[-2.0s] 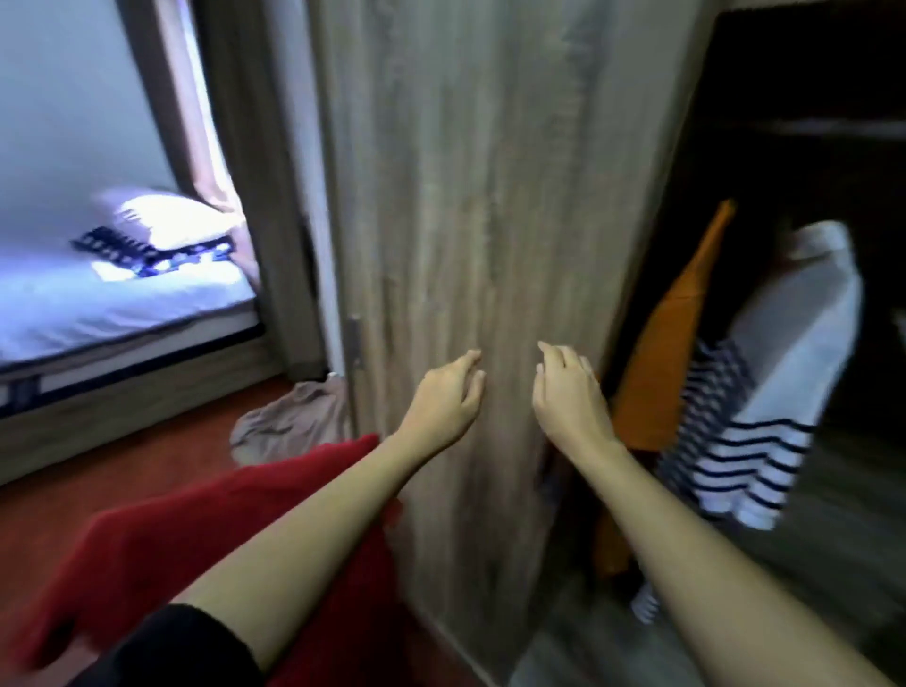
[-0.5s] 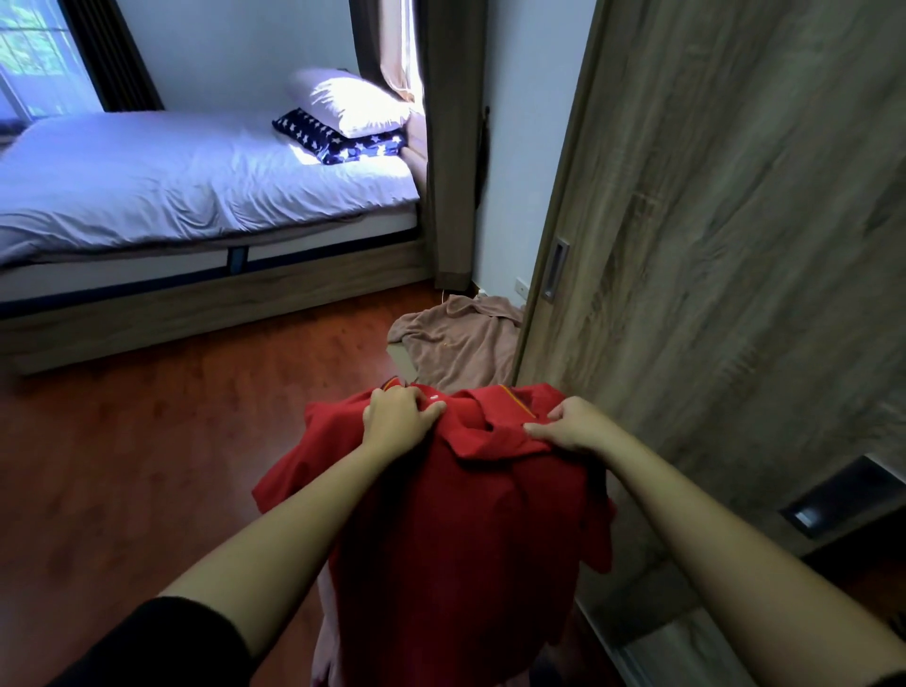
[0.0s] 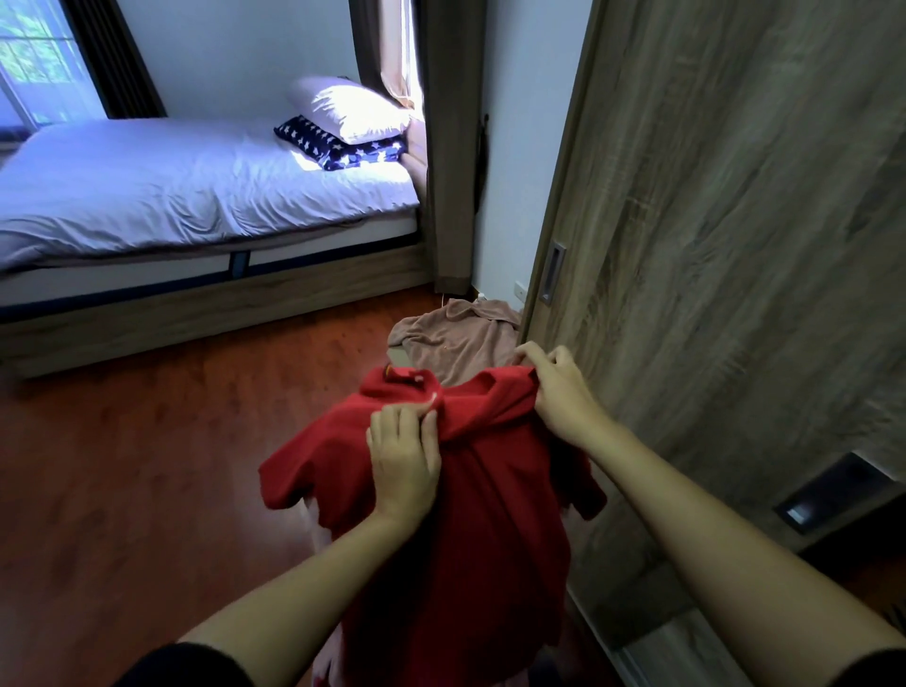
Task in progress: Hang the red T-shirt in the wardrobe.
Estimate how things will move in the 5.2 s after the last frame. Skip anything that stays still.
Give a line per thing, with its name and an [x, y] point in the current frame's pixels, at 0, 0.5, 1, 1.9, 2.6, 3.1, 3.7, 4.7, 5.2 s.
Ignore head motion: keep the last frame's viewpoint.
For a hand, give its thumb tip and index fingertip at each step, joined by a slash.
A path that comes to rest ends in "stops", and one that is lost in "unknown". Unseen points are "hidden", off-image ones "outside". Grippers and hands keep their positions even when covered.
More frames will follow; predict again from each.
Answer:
red polo T-shirt: [460, 517] [448, 528] [445, 501] [455, 526] outside outside outside hidden hidden
left hand: [427, 422]/[425, 428] [423, 380]/[386, 393] [362, 375]/[358, 362] [415, 431]/[409, 402] [691, 212]/[667, 220] [873, 169]/[871, 163] outside unknown
right hand: [544, 394]/[507, 370] [505, 424]/[525, 411] [535, 383]/[531, 382] [572, 363]/[548, 349] [608, 431]/[600, 369] outside unknown

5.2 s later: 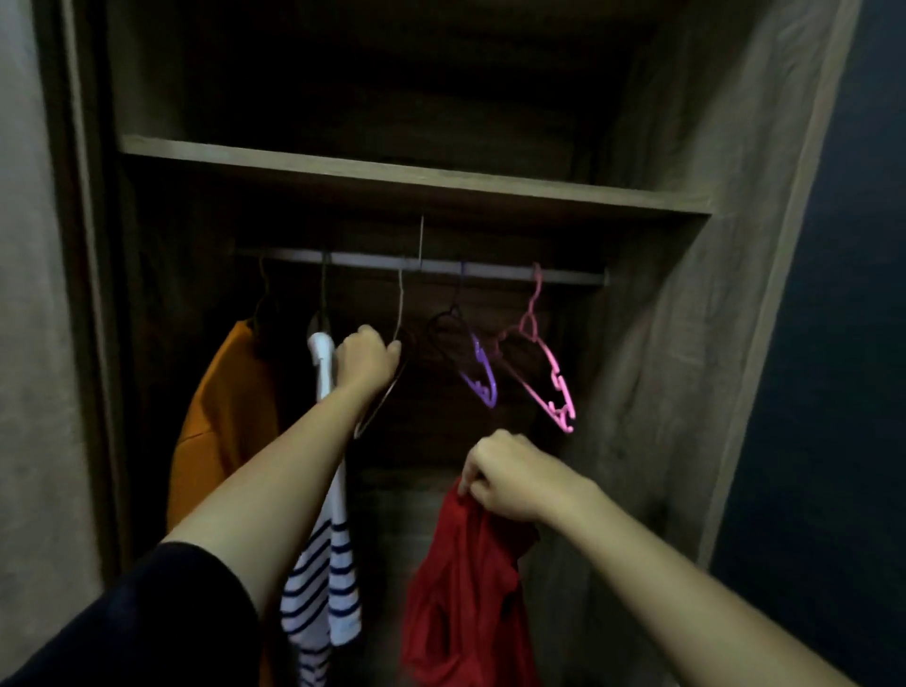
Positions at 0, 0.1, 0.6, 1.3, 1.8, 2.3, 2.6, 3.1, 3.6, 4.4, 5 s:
red polo T-shirt: [470, 595] [478, 578] [462, 577] [417, 666] outside outside outside outside outside outside outside
white wire hanger: [392, 354] [392, 355] [382, 348] [285, 561] [255, 640] [265, 578] [262, 522] [407, 502] [400, 512] [386, 489] [317, 466]
left hand: [391, 341]/[365, 341] [393, 342]/[369, 342] [380, 330]/[375, 336] [247, 555]/[258, 566] [272, 617]/[269, 646] [242, 531]/[235, 526] outside/[339, 686] [237, 638]/[241, 649] [144, 609]/[156, 612] [280, 538]/[281, 500] [205, 507]/[223, 471]
right hand: [479, 479]/[459, 487] [494, 472]/[474, 483] [495, 475]/[475, 479] [455, 520]/[427, 488] [367, 533]/[331, 502] [333, 514]/[360, 488] [353, 467]/[369, 440] [490, 480]/[492, 451] [478, 508]/[494, 491] [456, 492]/[463, 485] [477, 510]/[488, 465]

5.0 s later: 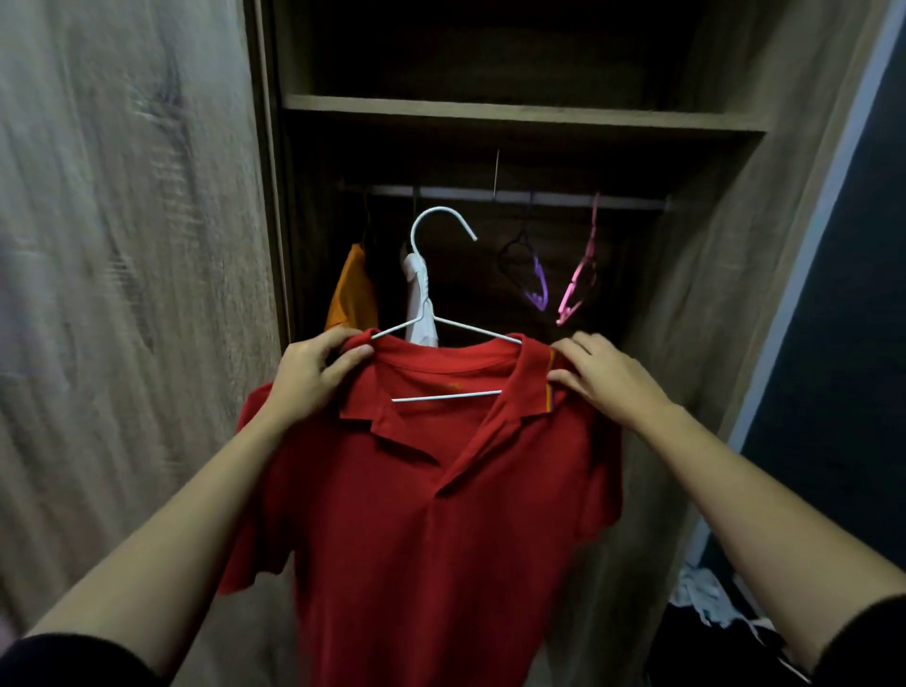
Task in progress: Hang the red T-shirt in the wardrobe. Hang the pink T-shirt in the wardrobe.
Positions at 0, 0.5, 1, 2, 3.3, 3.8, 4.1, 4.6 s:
red polo T-shirt: [432, 517] [465, 519] [453, 512] [463, 504] [471, 367] [450, 397] [450, 397] hidden
white wire hanger: [432, 333] [474, 335] [495, 329] [485, 335] [456, 231] [452, 229] [452, 229] hidden
left hand: [370, 347]/[370, 335] [386, 369]/[378, 365] [377, 373]/[362, 375] [426, 323]/[413, 298] [429, 296]/[419, 261] [345, 303]/[339, 283] [134, 443]/[135, 423] outside
right hand: [543, 372]/[551, 347] [506, 328]/[498, 335] [451, 346]/[449, 351] [492, 358]/[477, 382] [460, 259]/[460, 256] [417, 259]/[417, 248] [221, 385]/[221, 378] outside

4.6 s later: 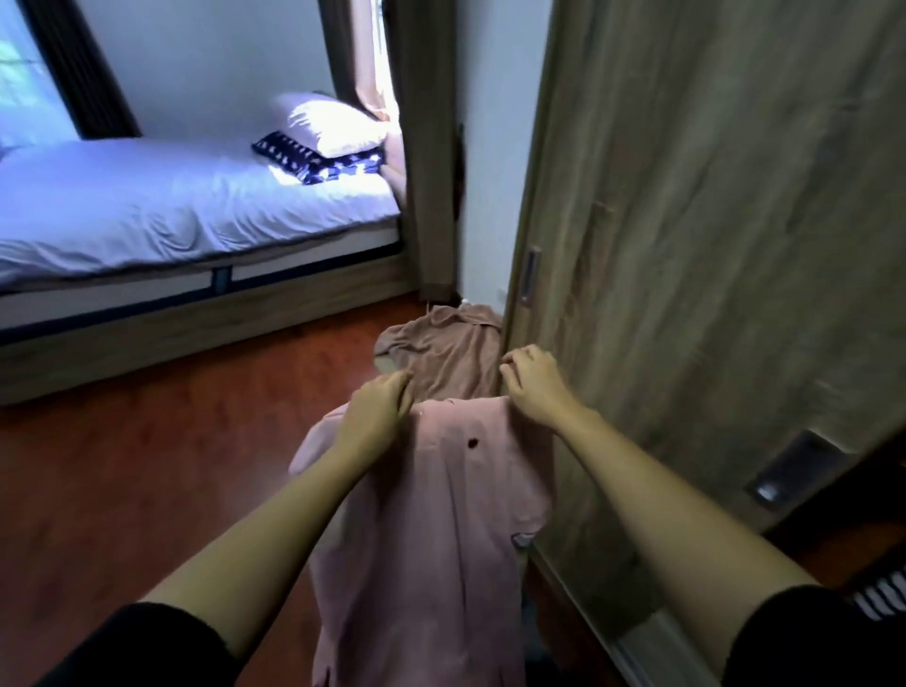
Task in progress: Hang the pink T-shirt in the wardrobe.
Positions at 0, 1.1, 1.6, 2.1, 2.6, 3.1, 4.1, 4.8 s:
pink polo T-shirt: [432, 538] [401, 507] [397, 533] [399, 515] [395, 498] [401, 529] [394, 525] [400, 534]
left hand: [405, 379]/[399, 384] [302, 424]/[298, 403] [361, 426]/[330, 437] [322, 382]/[320, 390] [345, 351]/[336, 350] [347, 478]/[339, 466] [335, 415]/[319, 427] [325, 369]/[326, 365]
right hand: [502, 363]/[506, 364] [510, 415]/[487, 356] [487, 426]/[483, 400] [484, 400]/[475, 386] [490, 357]/[479, 355] [476, 343]/[469, 337] [477, 415]/[474, 372] [501, 347]/[491, 344]

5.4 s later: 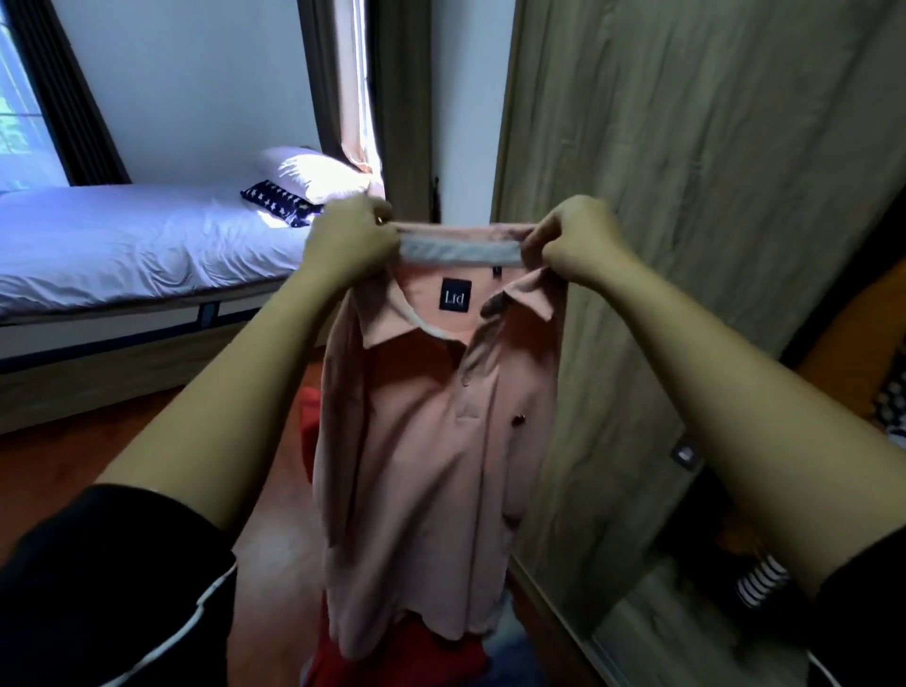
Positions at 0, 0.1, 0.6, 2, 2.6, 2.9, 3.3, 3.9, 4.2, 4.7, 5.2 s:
pink polo T-shirt: [432, 432] [446, 461] [633, 455] outside outside outside outside outside outside outside outside
left hand: [391, 243]/[394, 247] [418, 267]/[413, 279] [672, 259]/[619, 273] outside outside outside outside outside outside outside outside
right hand: [548, 262]/[524, 255] [564, 283]/[542, 276] [904, 319]/[813, 308] outside outside outside outside outside outside outside outside

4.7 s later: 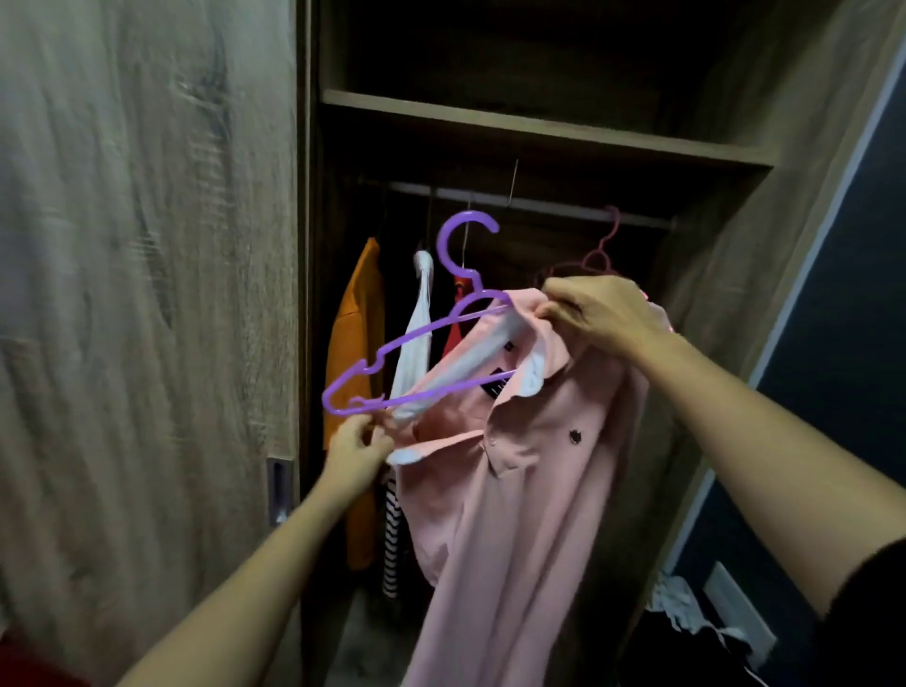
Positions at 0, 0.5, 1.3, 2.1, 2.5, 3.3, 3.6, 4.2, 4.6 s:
pink polo T-shirt: [517, 482] [476, 516] [439, 504] [413, 485] [417, 482] [463, 512] [463, 502] [443, 488] [441, 489]
purple plastic hanger: [453, 340] [457, 357] [477, 344] [407, 308] [404, 313] [468, 338] [485, 343] [469, 342] [456, 338]
left hand: [392, 439]/[395, 429] [334, 366]/[332, 367] [398, 336]/[382, 342] [356, 312]/[339, 312] [358, 328]/[349, 323] [367, 371]/[342, 379] [379, 359]/[366, 369] [415, 351]/[400, 351] [398, 340]/[398, 343]
right hand: [537, 316]/[559, 309] [526, 348]/[544, 353] [501, 354]/[497, 338] [549, 406]/[560, 370] [589, 372]/[580, 356] [536, 343]/[538, 338] [532, 353]/[536, 353] [523, 353]/[521, 349] [533, 353]/[533, 358]

